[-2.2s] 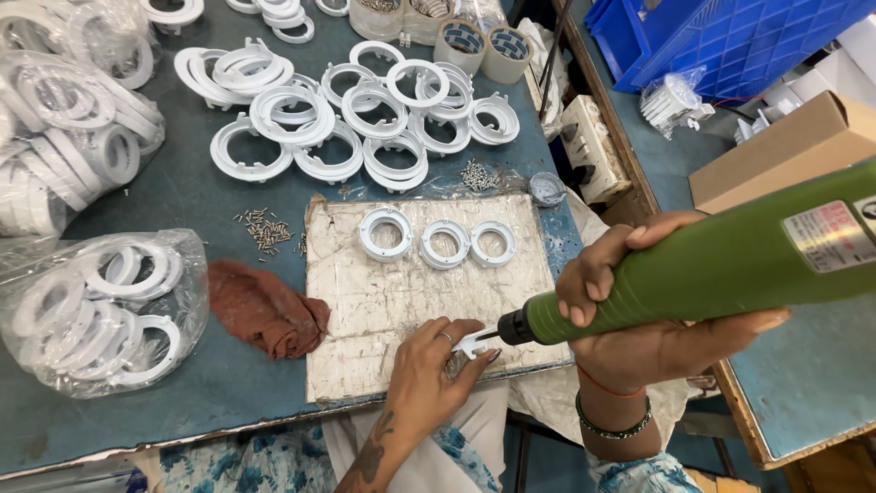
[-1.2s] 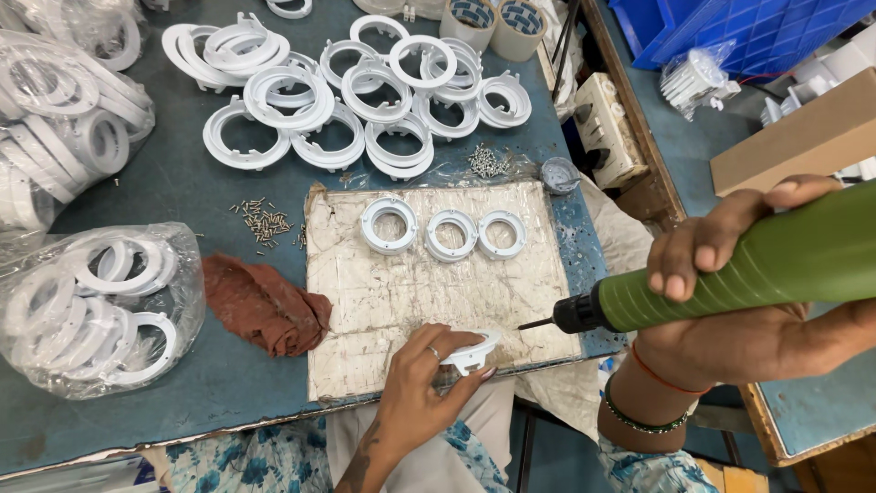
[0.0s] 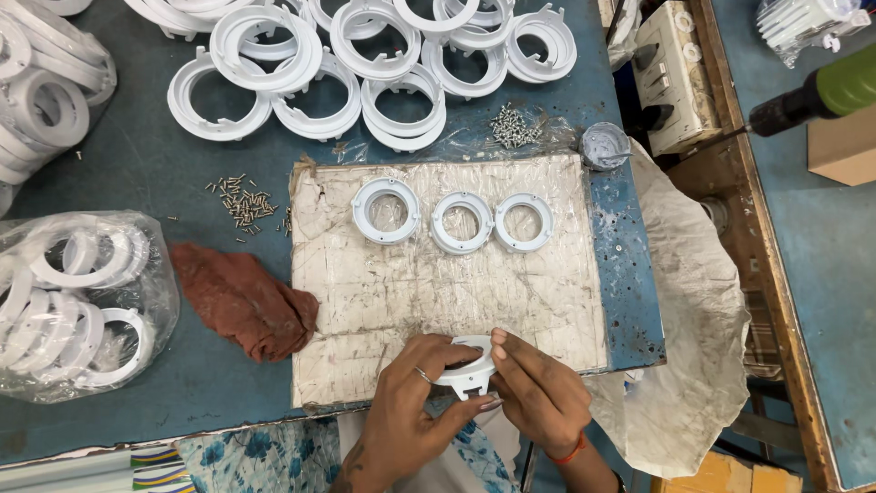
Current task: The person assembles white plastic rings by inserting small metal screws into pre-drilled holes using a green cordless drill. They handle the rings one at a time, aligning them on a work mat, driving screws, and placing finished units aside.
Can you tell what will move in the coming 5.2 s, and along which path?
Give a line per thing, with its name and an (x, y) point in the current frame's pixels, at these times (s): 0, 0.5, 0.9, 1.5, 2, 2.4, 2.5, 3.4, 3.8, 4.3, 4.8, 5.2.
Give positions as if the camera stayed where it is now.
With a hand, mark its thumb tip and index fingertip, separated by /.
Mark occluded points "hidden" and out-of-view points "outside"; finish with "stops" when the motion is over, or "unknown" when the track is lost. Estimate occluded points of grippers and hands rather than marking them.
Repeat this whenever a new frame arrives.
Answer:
large white outer ring with tabs: (463, 367) (448, 341) (440, 328) (438, 332) (437, 317) (441, 317) (441, 318) (439, 310) (441, 313) stops
small white inner ring: (463, 359) (450, 341) (441, 329) (439, 333) (437, 319) (440, 320) (440, 320) (439, 313) (441, 316) stops
left hand: (490, 402)/(473, 352) (450, 353)/(451, 336) (425, 314)/(436, 304) (438, 333)/(432, 291) (417, 375)/(435, 351) (421, 383)/(428, 353) (421, 388)/(429, 359) (422, 379)/(432, 348) (421, 377)/(433, 351) (422, 371)/(433, 351) (418, 373)/(434, 354) (425, 370)/(439, 353)
right hand: (490, 360)/(498, 345) (486, 358)/(505, 319) (474, 360)/(468, 325) (458, 375)/(447, 343) (466, 363)/(454, 343) (468, 361)/(460, 341) (463, 358)/(460, 340) (452, 300)/(453, 269) (454, 302)/(457, 273) (465, 297)/(462, 282) (470, 363)/(456, 346) (471, 360)/(456, 349)

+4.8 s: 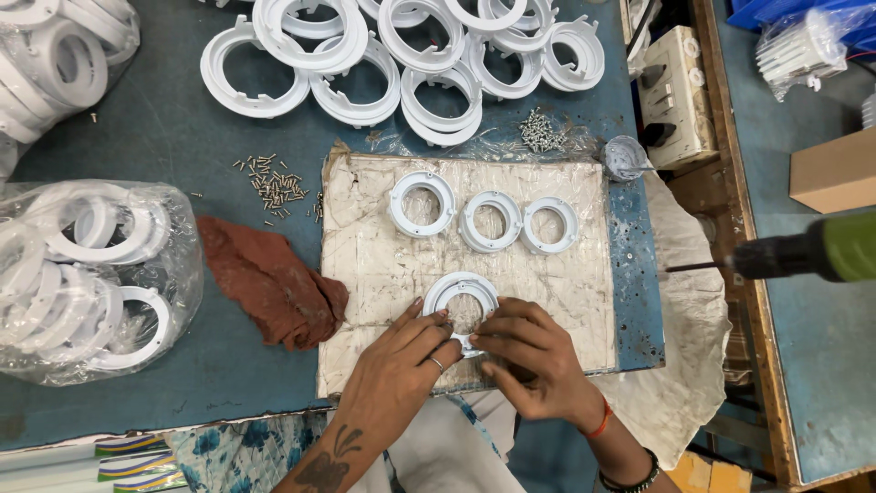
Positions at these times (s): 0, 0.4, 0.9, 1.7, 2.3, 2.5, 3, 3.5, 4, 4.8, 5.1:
large white outer ring with tabs: (460, 311) (459, 312) (490, 326) (496, 313) (496, 313) (495, 314) (479, 305) (477, 309) (474, 317) stops
small white inner ring: (461, 314) (459, 311) (482, 309) (483, 298) (481, 298) (481, 301) (469, 304) (469, 307) (469, 308) (532, 175) (505, 158)
left hand: (436, 366)/(453, 347) (444, 363)/(458, 346) (480, 334)/(478, 331) (486, 316)/(484, 318) (487, 315)/(488, 314) (483, 323)/(489, 320) (467, 354)/(476, 344) (471, 357)/(472, 344) (477, 363)/(457, 285) (473, 357)/(455, 282) (473, 357)/(454, 284)
right hand: (489, 358)/(479, 340) (489, 355)/(479, 344) (508, 330)/(506, 321) (512, 318)/(515, 312) (511, 317)/(507, 313) (510, 326)/(514, 319) (502, 355)/(496, 336) (516, 357)/(493, 335) (509, 352)/(504, 339) (545, 227)/(546, 211) (513, 196)/(514, 181)

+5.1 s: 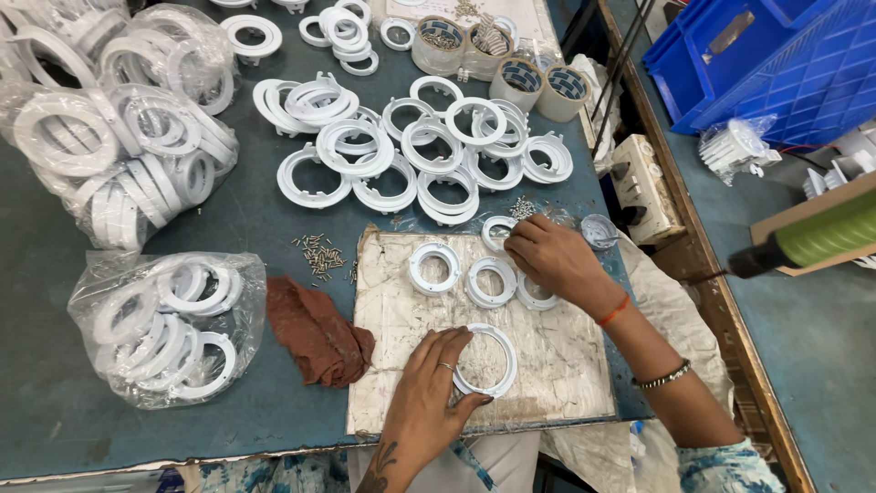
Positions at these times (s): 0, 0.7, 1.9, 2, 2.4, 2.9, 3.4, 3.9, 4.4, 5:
large white outer ring with tabs: (480, 362) (476, 367) (482, 361) (483, 361) (481, 362) (482, 357) (485, 351) (481, 354) (481, 350) (459, 337)
small white inner ring: (434, 267) (436, 281) (490, 360) (489, 359) (484, 358) (483, 358) (481, 359) (480, 369) (481, 365) (447, 345)
left hand: (484, 398)/(464, 332) (476, 391)/(441, 324) (468, 382)/(460, 334) (474, 390)/(464, 336) (489, 404)/(470, 335) (479, 394)/(474, 370) (478, 388)/(470, 374) (475, 391)/(471, 377) (466, 391)/(470, 377) (453, 367)/(452, 350)
right hand: (507, 259)/(507, 248) (454, 310)/(449, 296) (519, 397)/(505, 383) (518, 396)/(505, 381) (515, 392)/(501, 379) (517, 393)/(498, 376) (513, 395)/(493, 371) (502, 392)/(496, 370) (504, 390)/(496, 366) (503, 364)/(504, 355)

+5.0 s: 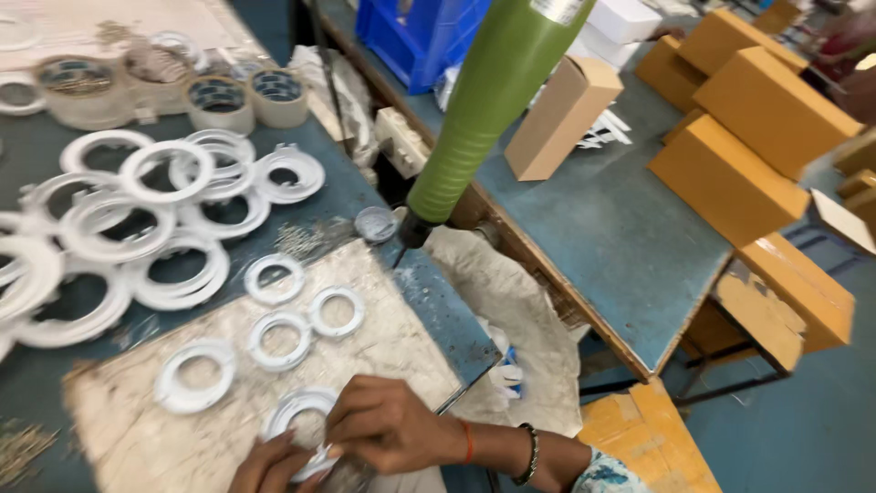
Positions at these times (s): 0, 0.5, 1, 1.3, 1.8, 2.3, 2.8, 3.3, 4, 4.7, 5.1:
large white outer ring with tabs: (304, 427) (353, 436) (355, 431) (361, 427) (363, 429) (363, 430) (367, 428) (351, 405) (360, 417) stops
small white inner ring: (307, 430) (347, 422) (352, 420) (355, 417) (357, 417) (357, 418) (366, 422) (345, 406) (356, 411) (357, 405) (360, 402)
left hand: (326, 446)/(315, 431) (362, 458)/(348, 434) (364, 449)/(354, 427) (361, 446)/(353, 424) (358, 455)/(351, 427) (360, 452)/(362, 423) (367, 456)/(364, 428) (347, 446)/(355, 420) (357, 423)/(363, 409) (369, 429)/(365, 406) (377, 419)/(368, 406)
right hand: (345, 449)/(341, 439) (371, 429)/(362, 422) (373, 418)/(367, 415) (386, 437)/(370, 414) (393, 435)/(378, 414) (394, 431)/(381, 415) (422, 397)/(411, 382) (514, 279)/(555, 251) (385, 411)/(372, 393) (393, 404)/(378, 384) (395, 406)/(381, 385)

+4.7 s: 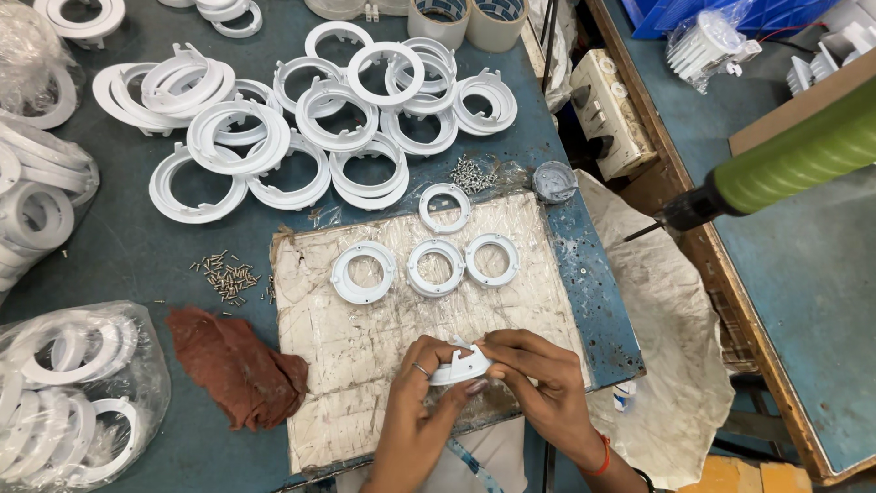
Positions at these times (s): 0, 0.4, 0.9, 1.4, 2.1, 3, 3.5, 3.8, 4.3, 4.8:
green electric screwdriver: (808, 151) (808, 151) (808, 151) outside outside (730, 349) (710, 352) (701, 356) (692, 368) (682, 405)
large white outer ring with tabs: (458, 367) (462, 364) (469, 358) (462, 350) (467, 353) (476, 358) (475, 358) stops
left hand: (465, 385)/(468, 361) (476, 379)/(470, 362) (475, 375)/(468, 360) (469, 354)/(467, 345) (474, 360)/(466, 355) (485, 368)/(473, 355) stops
right hand: (493, 369)/(483, 343) (494, 371)/(485, 345) (528, 351)/(517, 335) outside/(869, 36) outside/(842, 252) (851, 375)/(713, 324) (819, 375)/(705, 326) (824, 364)/(707, 325) (818, 401)/(697, 336) (779, 413)/(660, 350)

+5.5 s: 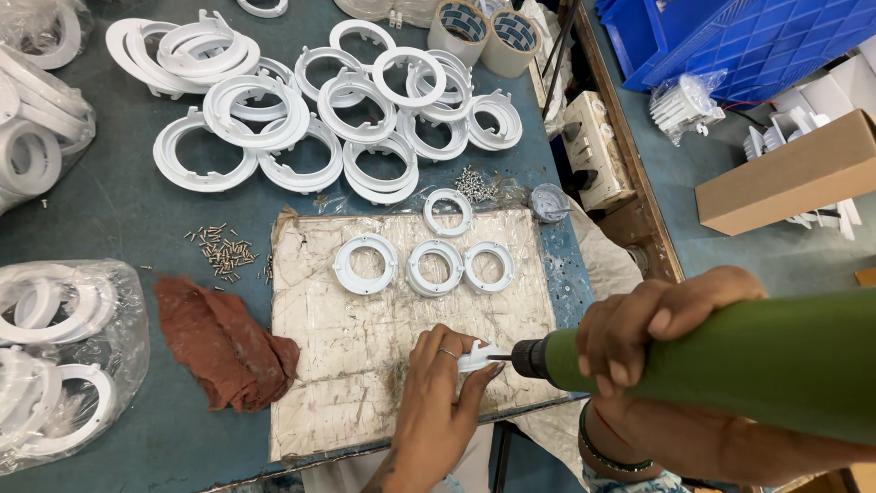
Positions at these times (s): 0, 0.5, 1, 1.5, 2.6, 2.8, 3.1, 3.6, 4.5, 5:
green electric screwdriver: (753, 363) (775, 365) (786, 349) (793, 343) outside stops
large white outer ring with tabs: (478, 357) (479, 357) (477, 354) (475, 356) (440, 350) (437, 352) (443, 351) (449, 373) (435, 396) (430, 401)
small white inner ring: (476, 353) (477, 353) (475, 349) (474, 352) (439, 353) (436, 352) (443, 349) (449, 369) (432, 381) (427, 377)
left hand: (490, 366)/(474, 349) (489, 365)/(473, 350) (487, 362)/(471, 351) (487, 362)/(472, 349) (390, 355)/(400, 329) (381, 354)/(401, 332) (380, 355)/(404, 331) (430, 366)/(438, 338) (410, 413)/(416, 387) (407, 425)/(410, 393)
right hand: outside/(677, 338) outside/(674, 350) outside/(669, 335) (864, 416)/(652, 327) (490, 376)/(517, 309) (465, 359)/(466, 323) (471, 348)/(464, 324) (466, 382)/(460, 351) (447, 421)/(435, 363) (444, 425)/(430, 368)

